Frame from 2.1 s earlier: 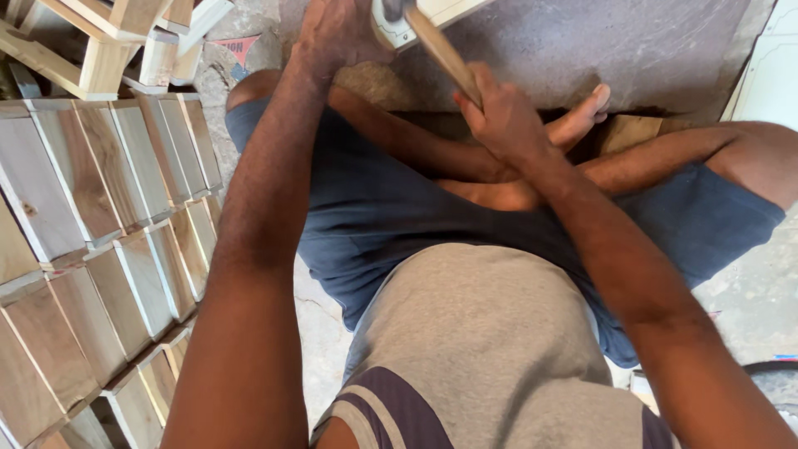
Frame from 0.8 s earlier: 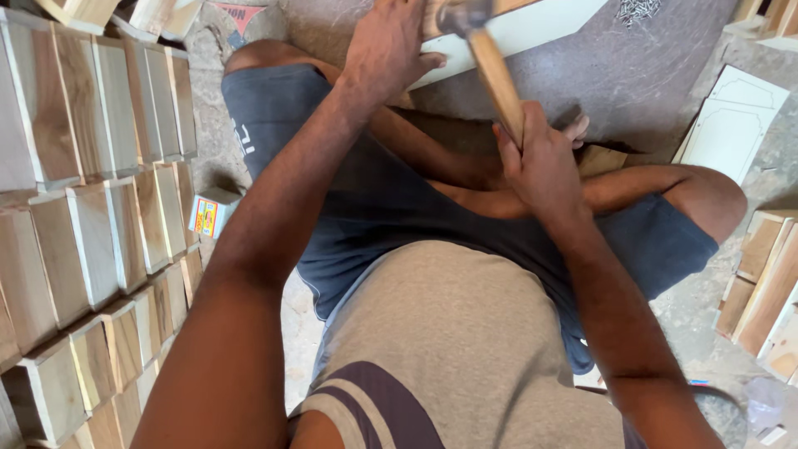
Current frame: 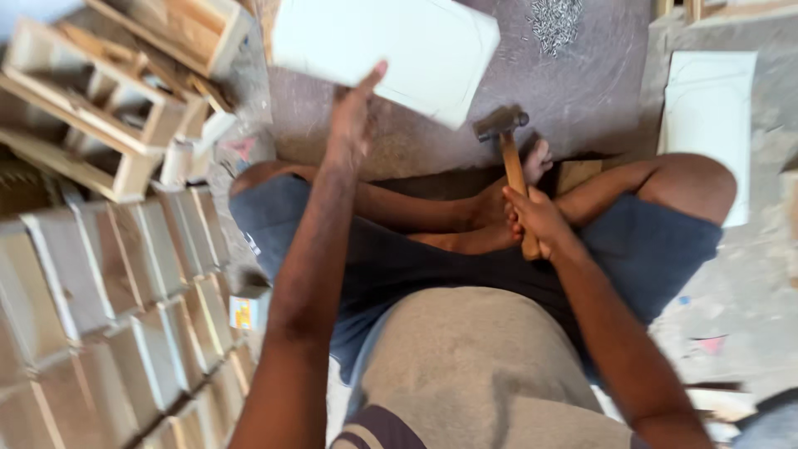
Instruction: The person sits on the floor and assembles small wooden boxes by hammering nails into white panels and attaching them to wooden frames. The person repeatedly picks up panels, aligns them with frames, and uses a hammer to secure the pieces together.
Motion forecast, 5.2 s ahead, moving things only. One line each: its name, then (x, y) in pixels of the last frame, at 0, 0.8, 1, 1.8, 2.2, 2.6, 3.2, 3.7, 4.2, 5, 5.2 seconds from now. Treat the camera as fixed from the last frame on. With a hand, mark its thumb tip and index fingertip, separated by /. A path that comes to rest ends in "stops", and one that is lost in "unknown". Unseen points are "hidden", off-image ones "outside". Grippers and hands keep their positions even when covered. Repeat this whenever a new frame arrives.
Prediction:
ball-peen hammer with wooden handle: (515, 175) (509, 159) (508, 159) (499, 183) (500, 178) (503, 179) (491, 123) (545, 121) (516, 122) (490, 124) (493, 119)
wooden box with white panel attached: (384, 47) (367, 65) (367, 84) stops
left hand: (387, 76)/(375, 74) (490, 65)/(490, 36) (534, 36)/(533, 25) (378, 122)/(380, 112) (419, 89)/(417, 83) (440, 94)/(438, 89) (442, 94)/(438, 88) (441, 107)/(425, 54) (448, 98)/(446, 86) stops
right hand: (507, 193)/(511, 206) (497, 180)/(496, 190) (495, 181)/(497, 194) (493, 196)/(496, 193) (497, 195)/(495, 188) (501, 186)/(490, 183) (490, 159)/(501, 133) (520, 166)/(529, 147) (507, 157)/(512, 138) (488, 153)/(500, 133) (490, 149)/(502, 130)

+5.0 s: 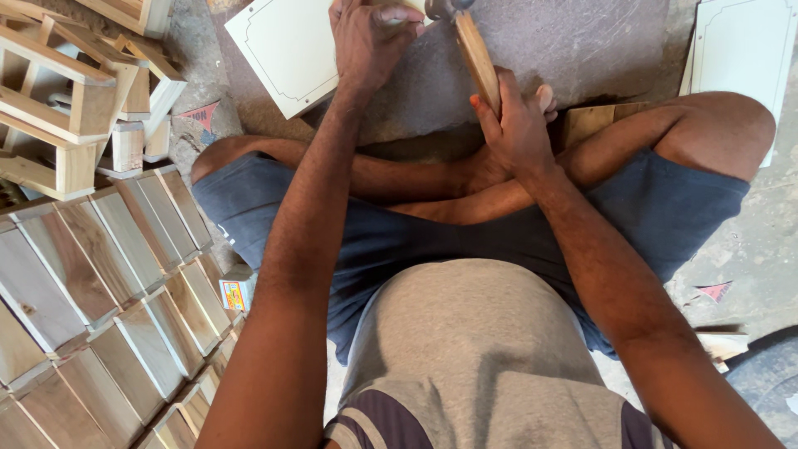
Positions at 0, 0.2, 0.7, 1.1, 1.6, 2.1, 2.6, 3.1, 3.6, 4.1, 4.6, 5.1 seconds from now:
ball-peen hammer with wooden handle: (478, 60) (481, 52) (484, 35) (523, 41) (498, 127) (516, 123) (500, 118) (451, 119) (399, 82) (407, 77) (477, 187) (475, 209)
wooden box with white panel attached: (318, 35) (318, 35) (318, 35) (318, 35) (318, 35) (318, 35) (318, 35) (318, 35) (318, 35) (318, 35) (375, 2) (610, 260)
left hand: (423, 25)/(417, 16) (422, 26)/(415, 14) (419, 33)/outside (418, 35)/outside outside outside (302, 87)/(300, 76) (346, 72)/(341, 67) (348, 75)/(334, 51) (343, 81)/(304, 17) (394, 85)/outside (483, 222)/(479, 189)
right hand: (476, 98)/(490, 71) (478, 92)/(493, 66) (480, 74)/(497, 54) (511, 82)/(525, 51) (493, 141)/(510, 134) (508, 139)/(524, 138) (488, 139)/(503, 134) (449, 148)/(461, 133) (406, 117)/(418, 94) (430, 115)/(439, 103) (481, 175)/(494, 139) (624, 244)/(696, 196)

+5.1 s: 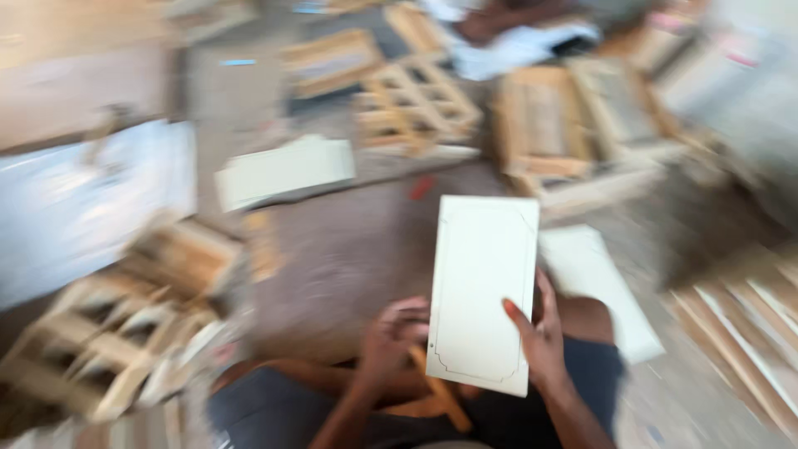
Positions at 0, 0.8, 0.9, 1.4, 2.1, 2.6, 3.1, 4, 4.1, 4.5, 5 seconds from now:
ball-peen hammer with wooden handle: (433, 380) (433, 380) (433, 380) (433, 380) (433, 296) (433, 214) (432, 222) (440, 218) (460, 243) (489, 301) (489, 301)
wooden box with white panel attached: (483, 294) outside outside hidden hidden hidden hidden hidden hidden hidden hidden
open wooden box frame: (544, 122) (544, 122) (544, 122) (522, 74) (386, 271) (336, 241) (368, 257) (370, 272) stops
left hand: (423, 323)/(415, 304) (369, 294)/(358, 298) (365, 300)/(352, 309) (373, 320)/(369, 319) (364, 277)/(326, 261) (330, 282)/(299, 263) (345, 269)/(331, 234) (378, 266)/(352, 242) (373, 268)/(347, 245) (371, 266)/(361, 236) (379, 253)/(359, 228)
right hand: (505, 299)/(534, 264) (787, 201)/(737, 194) (613, 225)/(604, 218) (473, 121)/(508, 99) (446, 332)/(455, 290) (452, 251)/(463, 211) (437, 245)/(444, 211) (448, 224)/(443, 204) (466, 251)/(470, 241) (555, 252)/(560, 242) (608, 273)/(624, 252)

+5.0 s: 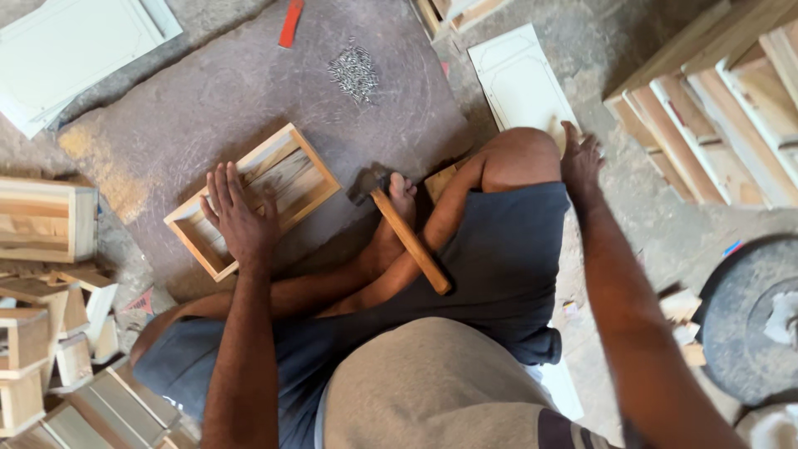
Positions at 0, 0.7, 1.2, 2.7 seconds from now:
white panel with black back: (530, 106) (697, 108) (282, 210) (248, 202)
left hand: (268, 191)/(227, 164) (266, 189)/(226, 163) (205, 246)/(217, 217) (320, 110)/(310, 92)
right hand: (546, 153)/(566, 124) (771, 195)/(645, 131) (370, 231)/(322, 178) (329, 195)/(317, 174)

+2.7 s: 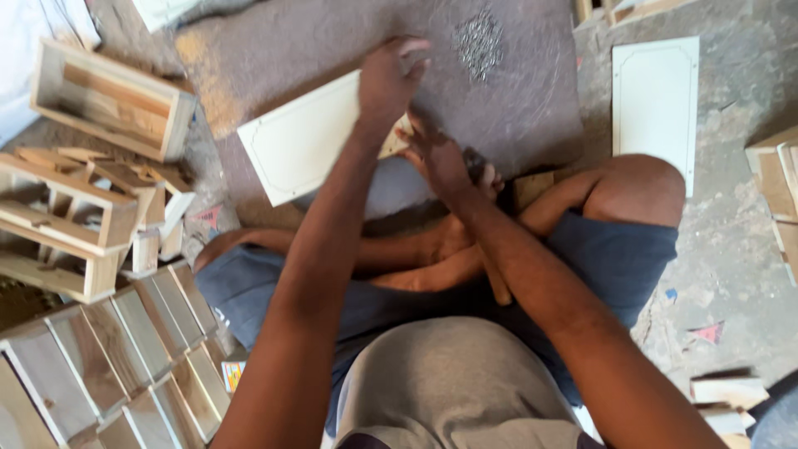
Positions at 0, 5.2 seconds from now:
ball-peen hammer with wooden handle: (489, 249) (483, 215)
white panel with black back: (324, 135) (368, 128)
right hand: (401, 154)/(398, 129) (472, 229)/(484, 237)

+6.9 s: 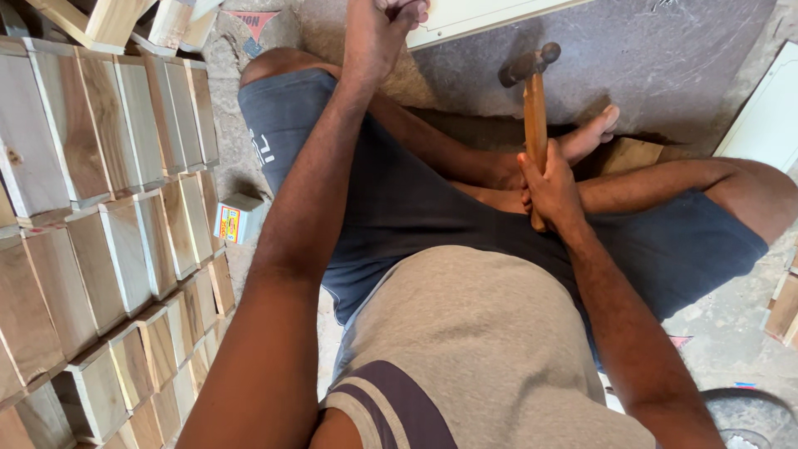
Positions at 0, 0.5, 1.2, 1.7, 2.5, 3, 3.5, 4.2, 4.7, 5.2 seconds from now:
ball-peen hammer with wooden handle: (535, 125) (538, 124) (492, 79) (487, 81) (517, 93) (501, 58) (580, 72) (559, 168) (639, 36) (567, 174)
white panel with black back: (480, 12) (480, 12) (480, 12) (480, 12) (480, 12) (452, 23) (497, 19) outside stops
left hand: (420, 1)/(422, 5) (439, 31)/(435, 24) stops
right hand: (520, 155)/(528, 156) (522, 153)/(531, 153) (491, 124)/(507, 94) (487, 124)/(503, 95) (511, 140)/(526, 113) (500, 100)/(513, 79) (549, 120)/(551, 124) (543, 188)/(545, 196) (597, 48)/(625, 35) (548, 199)/(551, 198)

